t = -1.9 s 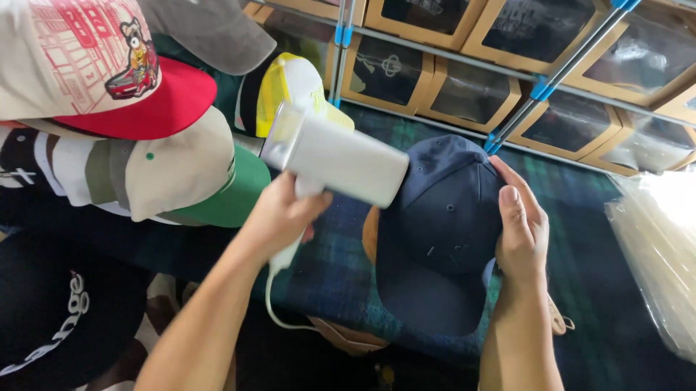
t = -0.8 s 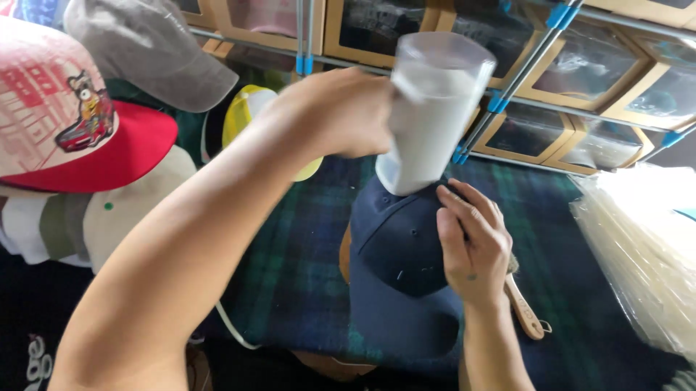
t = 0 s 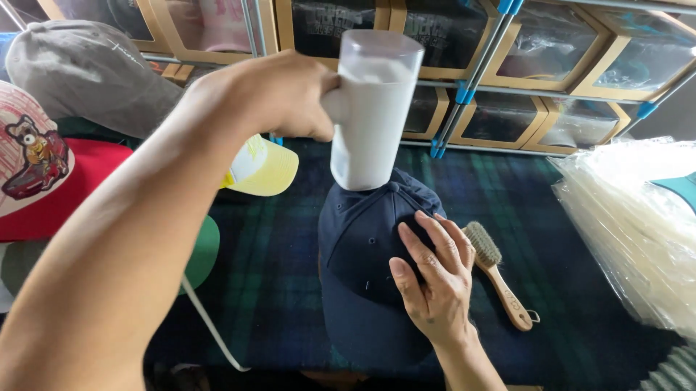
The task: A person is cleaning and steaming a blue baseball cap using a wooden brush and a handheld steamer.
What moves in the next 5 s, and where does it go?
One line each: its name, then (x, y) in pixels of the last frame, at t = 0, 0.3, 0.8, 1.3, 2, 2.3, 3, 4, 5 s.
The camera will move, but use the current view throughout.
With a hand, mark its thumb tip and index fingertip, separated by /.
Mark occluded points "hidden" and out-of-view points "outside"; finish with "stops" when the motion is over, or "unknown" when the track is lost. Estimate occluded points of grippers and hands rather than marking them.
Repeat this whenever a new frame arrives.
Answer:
white handheld steamer: (372, 113) (373, 120) (373, 107) (450, 122) (409, 115) (316, 130) (276, 183) (275, 199) (370, 296)
navy blue baseball cap: (378, 261) (379, 258) (380, 258) (384, 260) (380, 263) (377, 261) (366, 260) (377, 262) (395, 280)
left hand: (317, 133)/(328, 118) (316, 145)/(329, 121) (325, 135)/(332, 103) (397, 144)/(401, 117) (360, 139)/(361, 115) (270, 163)/(270, 152) (268, 226)/(263, 218) (267, 242)/(253, 220) (394, 383)/(411, 374)
right hand: (396, 262)/(402, 229) (396, 262)/(399, 230) (392, 261)/(410, 216) (389, 258)/(400, 224) (402, 220)/(402, 205) (416, 219)/(409, 207) (410, 209)/(410, 173) (431, 196)/(411, 176) outside/(423, 340)

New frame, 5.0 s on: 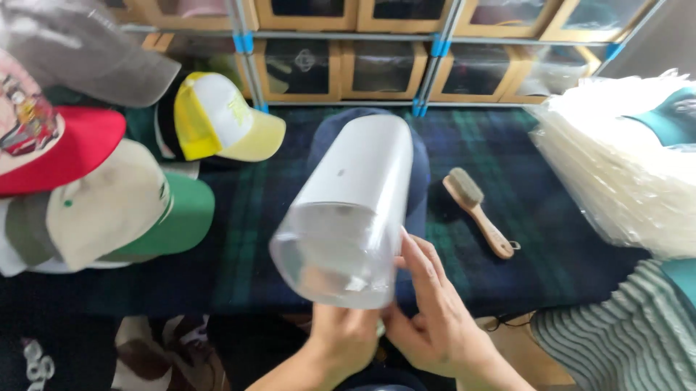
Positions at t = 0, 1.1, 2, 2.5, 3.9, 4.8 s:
white handheld steamer: (353, 206) (418, 54) (443, 72) (409, 65) (484, 116) (378, 52)
navy blue baseball cap: (375, 190) (370, 204) (365, 206) stops
left hand: (379, 276)/(394, 270) (341, 124)/(350, 124) (345, 111)/(361, 116) (343, 110)/(354, 113) (345, 113)/(357, 116) (322, 89)/(341, 93)
right hand: (392, 303)/(402, 236) (452, 59)/(449, 57) (477, 76)/(474, 87) (436, 64)/(447, 91) (503, 157)/(497, 134) (400, 51)/(409, 65)

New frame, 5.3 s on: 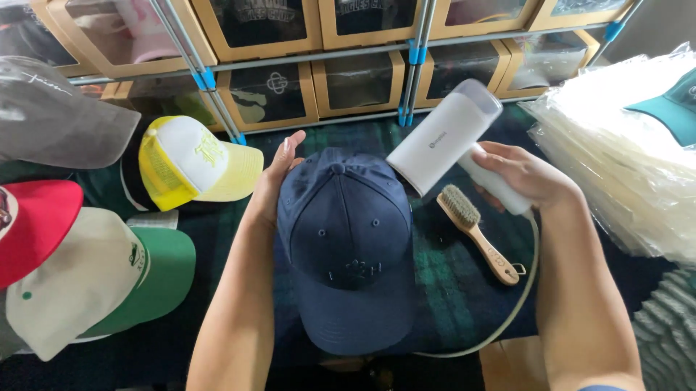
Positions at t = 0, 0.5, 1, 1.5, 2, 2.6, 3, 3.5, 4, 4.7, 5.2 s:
white handheld steamer: (445, 137) (455, 124) (448, 121) (408, 124) (463, 172) (404, 181) (480, 298) (429, 214) (459, 277) (401, 333) (274, 353)
navy blue baseball cap: (348, 250) (348, 243) (346, 247) (343, 246) (347, 246) (337, 282) (338, 268) (342, 268) (336, 267) outside outside
left hand: (292, 139)/(303, 130) (294, 143)/(307, 133) (290, 138)/(308, 129) (290, 138)/(302, 129) (267, 153)/(296, 157) (282, 199)/(306, 174) (280, 200)/(294, 169) (279, 201)/(288, 168) (280, 203)/(290, 167) outside/(352, 345) (300, 381)/(285, 355)
right hand: (473, 153)/(464, 163) (476, 157)/(476, 156) (471, 146)/(465, 149) (437, 130)/(437, 148) (484, 194)/(470, 193) (420, 247)/(441, 203) (459, 351)/(495, 305) (428, 286)/(451, 228) (453, 346)/(474, 313) outside (411, 264)/(407, 246)

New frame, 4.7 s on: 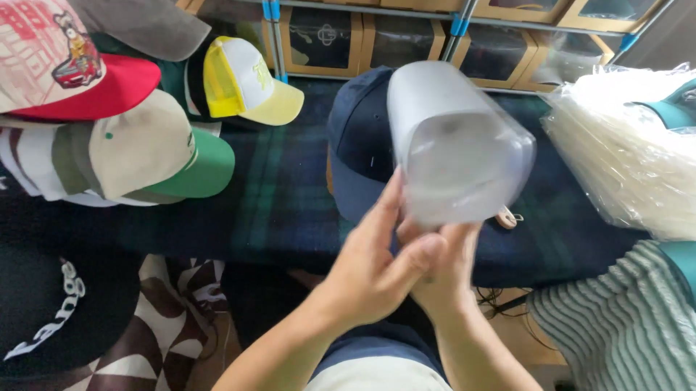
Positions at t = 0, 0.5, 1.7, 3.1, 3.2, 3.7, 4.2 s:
white handheld steamer: (451, 141) (323, 197) (331, 164) (359, 57) (334, 95) (397, 47) (303, 165)
navy blue baseball cap: (370, 147) (370, 147) (408, 148) (391, 154) (397, 153) (394, 152) (387, 146)
left hand: (433, 242)/(405, 164) (341, 221)/(330, 202) (345, 194)/(329, 210) (367, 116)/(322, 110) (353, 154)/(299, 146) (398, 106)/(353, 92) (324, 192)/(326, 197)
right hand: (420, 214)/(410, 217) (443, 152)/(444, 133) (435, 112)/(432, 93) (437, 109)/(431, 94) (439, 111)/(432, 95) (441, 112)/(433, 96) (440, 107)/(431, 90)

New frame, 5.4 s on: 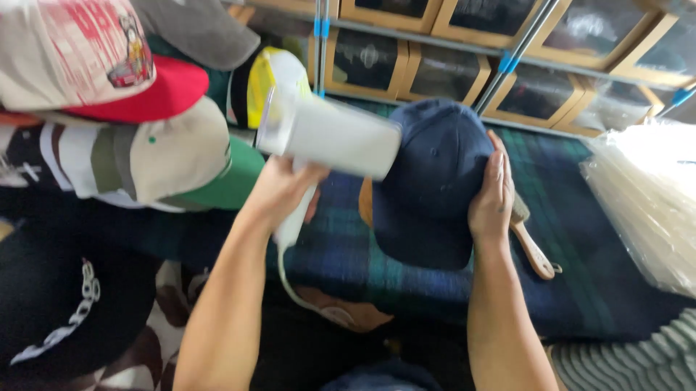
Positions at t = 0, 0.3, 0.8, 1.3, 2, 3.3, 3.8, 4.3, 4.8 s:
white handheld steamer: (331, 135) (350, 122) (453, 90) (559, 211) (549, 206) (402, 209) (420, 223) (547, 229) (412, 211)
navy blue baseball cap: (430, 182) (448, 185) (494, 199) (494, 199) (433, 183) (440, 178) (437, 175) (432, 180) (440, 176)
left hand: (329, 166)/(321, 183) (377, 135)/(355, 143) (461, 148)/(419, 140) (498, 219)/(496, 239) (413, 114)/(411, 100) (352, 233)/(395, 227) (338, 233)/(393, 221) (379, 235)/(392, 226) (351, 234)/(391, 236)
right hand: (500, 153)/(487, 133) (499, 156)/(492, 134) (506, 179)/(525, 155) (537, 266)/(531, 255) (541, 265)/(540, 254) (436, 269)/(448, 219) (462, 287)/(454, 240) (558, 273)/(547, 275) (443, 270)/(454, 223)

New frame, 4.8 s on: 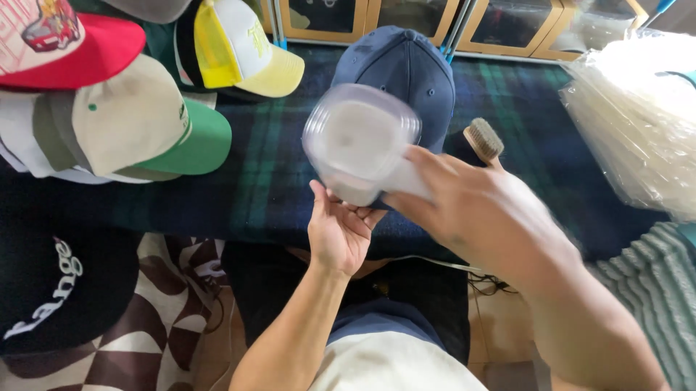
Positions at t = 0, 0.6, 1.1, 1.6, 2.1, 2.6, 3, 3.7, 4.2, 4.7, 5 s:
white handheld steamer: (359, 147) (420, 172) (553, 129) (535, 72) (498, 64) (475, 7) (494, 86) outside outside outside outside
navy blue baseball cap: (394, 111) (386, 117) (392, 124) (394, 121) (385, 137) (385, 141) (385, 141) (398, 84) (398, 106) stops
left hand: (312, 183)/(352, 180) (324, 176)/(353, 171) (340, 183)/(346, 177) (327, 84)/(319, 61) (364, 38)/(377, 56) (363, 40)/(372, 57) (362, 42)/(372, 59) outside outside outside outside
right hand: (393, 201)/(405, 155) (450, 228)/(458, 195) (562, 177)/(543, 162) (546, 108)/(531, 125) (520, 83)/(503, 106) (511, 18)/(495, 32) (515, 106)/(505, 135) (365, 80)/outside (396, 99)/(410, 67) (393, 102)/(410, 72) (385, 106)/(402, 68)

